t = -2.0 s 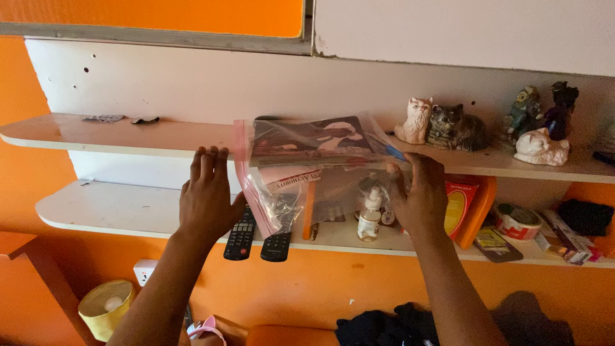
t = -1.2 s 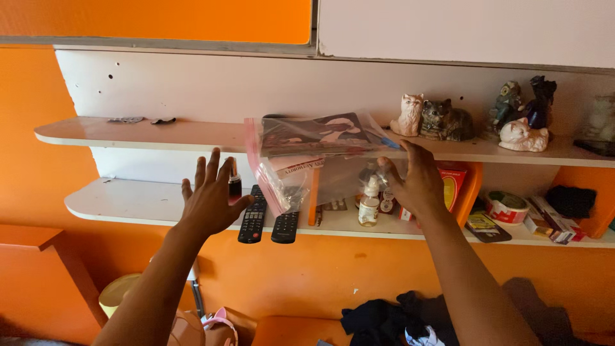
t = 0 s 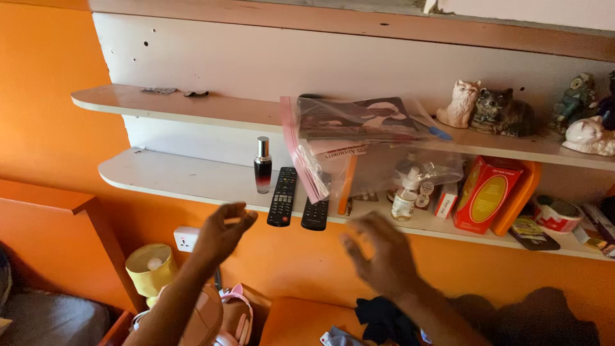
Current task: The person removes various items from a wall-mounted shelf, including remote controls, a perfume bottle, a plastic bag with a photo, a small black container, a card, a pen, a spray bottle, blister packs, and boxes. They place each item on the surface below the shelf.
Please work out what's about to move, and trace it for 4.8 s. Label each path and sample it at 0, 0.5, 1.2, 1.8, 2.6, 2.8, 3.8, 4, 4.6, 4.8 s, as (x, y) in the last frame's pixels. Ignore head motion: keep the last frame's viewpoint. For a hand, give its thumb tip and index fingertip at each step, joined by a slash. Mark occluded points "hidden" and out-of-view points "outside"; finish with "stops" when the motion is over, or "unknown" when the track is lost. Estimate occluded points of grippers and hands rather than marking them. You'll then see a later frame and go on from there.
black remote with red button and grey keys: (283, 197) (283, 197) (288, 198) (280, 222) (232, 283) (235, 290) (236, 278) (253, 279) (275, 301) (279, 301)
black remote with dark keys: (316, 205) (316, 205) (316, 206) (311, 214) (252, 256) (248, 263) (263, 272) (272, 273) (295, 281) (296, 286)
left hand: (253, 215)/(242, 207) (265, 222)/(272, 219) (285, 223)/(290, 219) (271, 248)/(277, 239) (220, 327)/(225, 313) (218, 335)/(222, 321) (212, 306)/(216, 303) (234, 303)/(237, 301) (268, 339)/(272, 334) (275, 345)/(277, 341)
right hand: (345, 239)/(354, 226) (320, 215)/(315, 230) (324, 223)/(317, 231) (322, 233)/(315, 239) (274, 291)/(267, 287) (268, 296)/(260, 294) (268, 295)/(262, 300) (278, 297)/(274, 302) (306, 323)/(304, 325) (310, 331)/(308, 335)

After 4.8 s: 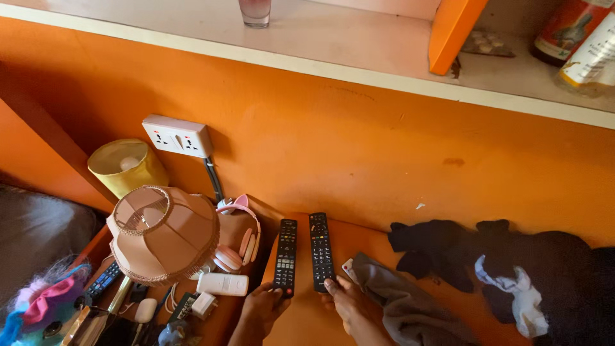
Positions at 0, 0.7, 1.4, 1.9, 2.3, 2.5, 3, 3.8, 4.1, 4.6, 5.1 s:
black remote with red button and grey keys: (285, 257) (303, 257) (304, 259) (311, 264) stops
black remote with dark keys: (321, 252) (333, 254) (331, 255) (335, 260) stops
red and black perfume bottle with silver cap: (256, 12) (256, 12) (256, 12) (256, 12) (256, 12) (256, 12) (256, 12) (291, 14) (286, 22) (281, 11) (234, 60)
left hand: (280, 290)/(282, 283) (294, 292)/(291, 281) (301, 283)/(299, 281) (310, 250)/(312, 251) (295, 182)/(305, 190) (277, 160)/(286, 161) outside outside outside outside (218, 73)/(222, 59)
right hand: (327, 280)/(323, 282) (335, 286)/(341, 280) (337, 293)/(338, 283) (321, 287)/(326, 274) (303, 239)/(304, 222) (283, 207)/(276, 185) (315, 3)/(321, 12) outside outside outside (235, 68)/(243, 21)

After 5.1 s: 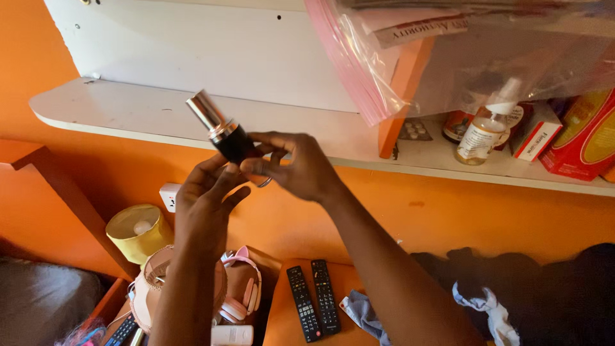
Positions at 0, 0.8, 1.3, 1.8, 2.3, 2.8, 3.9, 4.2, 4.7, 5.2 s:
red and black perfume bottle with silver cap: (229, 137) (252, 227) (274, 254) (309, 271) (347, 267) (349, 265) (237, 304) (207, 329) (173, 343) (173, 343)
left hand: (230, 169)/(230, 157) (245, 251)/(245, 237) (266, 261)/(267, 263) (300, 282)/(296, 277) (317, 288)/(313, 284) (295, 291)/(287, 278) (198, 316)/(193, 317) (177, 332)/(171, 332) outside/(162, 342) outside
right hand: (242, 169)/(244, 136) (258, 251)/(261, 229) (273, 273)/(277, 258) (299, 289)/(300, 278) (337, 281)/(346, 272) (340, 278)/(348, 269) (234, 323)/(232, 294) (206, 343)/(199, 317) outside/(170, 335) outside/(174, 338)

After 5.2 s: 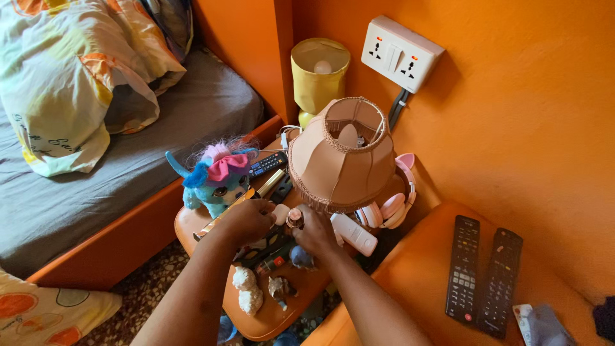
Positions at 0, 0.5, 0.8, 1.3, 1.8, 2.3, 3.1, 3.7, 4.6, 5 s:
red and black perfume bottle with silver cap: (295, 219) (290, 221) (289, 219) (292, 229) (293, 263) hidden hidden hidden hidden hidden
left hand: (270, 219)/(273, 210) (271, 222)/(274, 214) (270, 216)/(274, 211) (270, 201)/(270, 200) (263, 70)/(339, 97) outside unknown
right hand: (292, 229)/(295, 215) (292, 229)/(294, 211) (290, 230)/(297, 204) (286, 244)/(297, 219) (373, 210)/(367, 173) unknown

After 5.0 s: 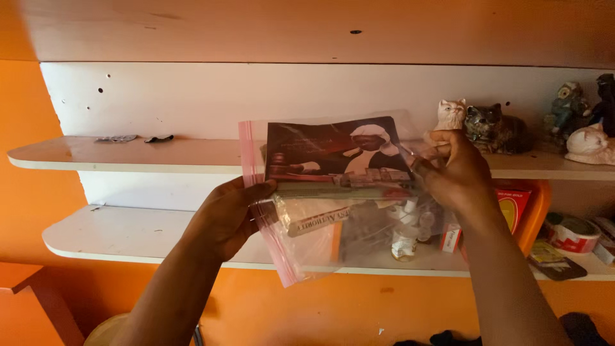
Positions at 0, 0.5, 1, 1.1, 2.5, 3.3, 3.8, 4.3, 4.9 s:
clear zip bag with photo: (332, 183) (305, 195) (246, 275) (236, 283) (410, 292) outside outside outside outside
left hand: (267, 183)/(277, 180) (223, 214)/(236, 204) (141, 292)/(160, 279) (141, 300)/(160, 287) (308, 277)/(320, 261) (347, 333)/(356, 319) outside outside outside
right hand: (411, 161)/(435, 139) (401, 174)/(424, 146) (349, 265)/(370, 229) (341, 275)/(363, 238) (534, 317)/(569, 291) outside outside outside outside

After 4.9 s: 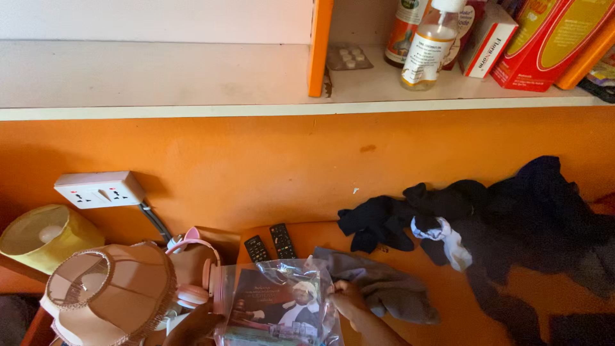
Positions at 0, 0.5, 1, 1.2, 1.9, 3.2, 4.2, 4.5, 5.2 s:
left hand: (227, 320)/(227, 314) (220, 306)/(231, 306) (213, 275)/(221, 263) (191, 221)/(199, 201) outside outside outside outside outside
right hand: (327, 298)/(327, 295) (333, 289)/(334, 280) (308, 261)/(318, 247) (275, 235)/(282, 211) outside outside outside outside outside

